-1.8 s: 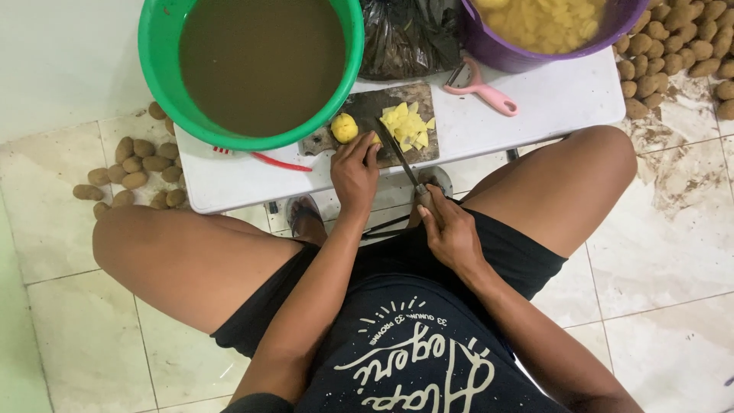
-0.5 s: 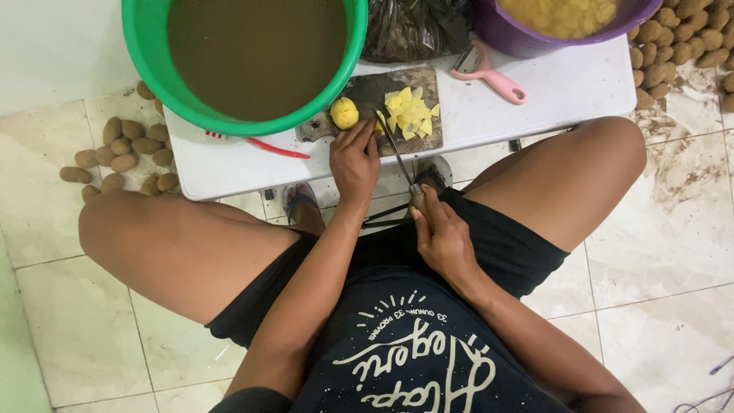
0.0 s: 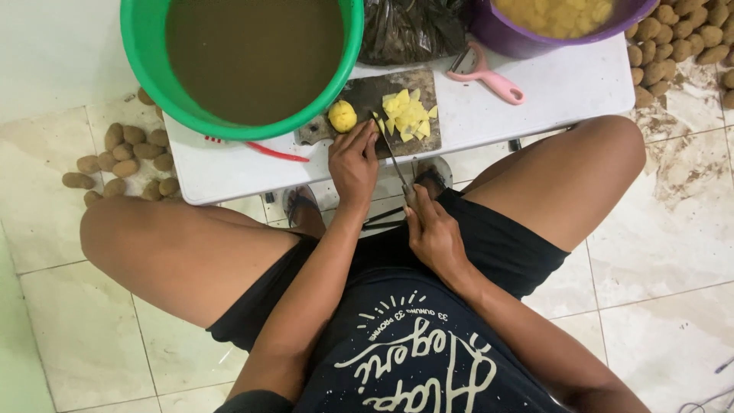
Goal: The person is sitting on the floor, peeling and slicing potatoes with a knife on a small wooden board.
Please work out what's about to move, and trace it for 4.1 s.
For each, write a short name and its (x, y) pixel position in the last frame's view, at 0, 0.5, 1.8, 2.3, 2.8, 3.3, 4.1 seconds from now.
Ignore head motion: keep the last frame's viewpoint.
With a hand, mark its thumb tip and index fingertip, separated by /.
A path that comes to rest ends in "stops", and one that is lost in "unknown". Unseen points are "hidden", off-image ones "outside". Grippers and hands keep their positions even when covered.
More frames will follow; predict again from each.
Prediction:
right hand: (407, 209)/(415, 181) (420, 216)/(428, 187) (423, 213)/(426, 181) (416, 208)/(417, 179) (415, 209)/(417, 181) (410, 200)/(408, 171) (422, 217)/(426, 188)

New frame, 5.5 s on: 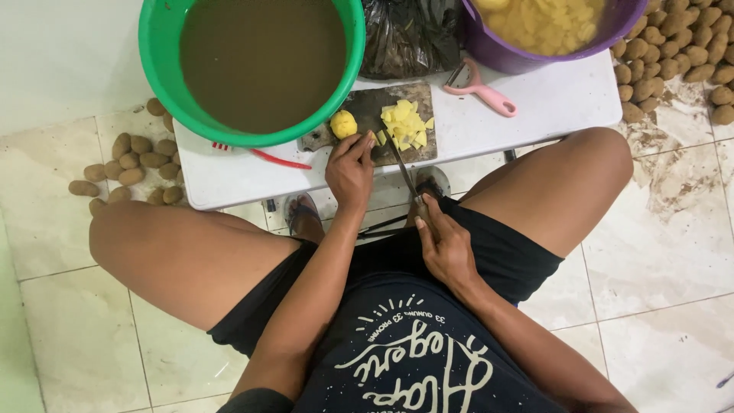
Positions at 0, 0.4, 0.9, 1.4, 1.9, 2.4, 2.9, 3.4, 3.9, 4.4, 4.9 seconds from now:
right hand: (421, 222)/(425, 194) (411, 218)/(415, 189) (402, 207)/(404, 179) (416, 219)/(421, 192) (412, 222)/(415, 194) (409, 213)/(412, 186) (411, 215)/(413, 188) (411, 217)/(413, 189) (402, 208)/(403, 181) (413, 221)/(416, 193) (408, 220)/(410, 193)

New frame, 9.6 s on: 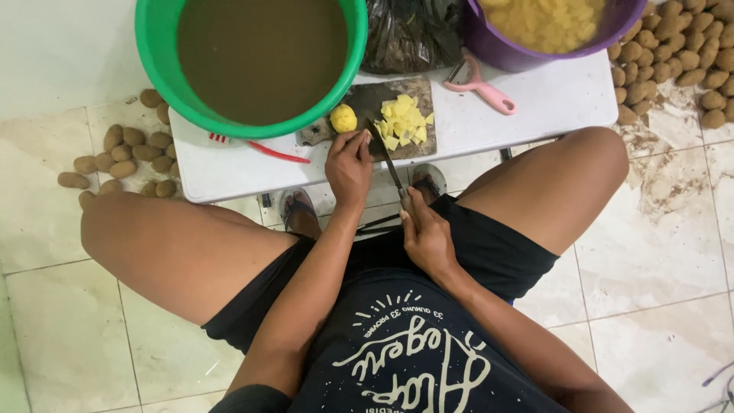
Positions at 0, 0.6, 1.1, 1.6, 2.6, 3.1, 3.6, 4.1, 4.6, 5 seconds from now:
kitchen knife: (392, 171) (387, 170) (387, 170) (391, 169) (389, 172) (388, 171) (388, 170) (391, 172) (432, 160) (439, 162)
left hand: (365, 139)/(365, 130) (360, 141)/(361, 133) (359, 140)/(361, 131) (361, 139)/(363, 130) (363, 140)/(363, 132) (360, 141)/(362, 134) (360, 139)/(361, 133) (363, 137)/(365, 132) (417, 146)/(377, 112) (410, 119)/(378, 92)
right hand: (403, 212)/(409, 185) (402, 214)/(408, 187) (395, 209)/(400, 181) (406, 218)/(412, 189) (406, 222)/(411, 194) (404, 220)/(409, 193) (403, 217)/(408, 189) (408, 224)/(414, 196) (449, 199)/(443, 174) (470, 199)/(455, 182)

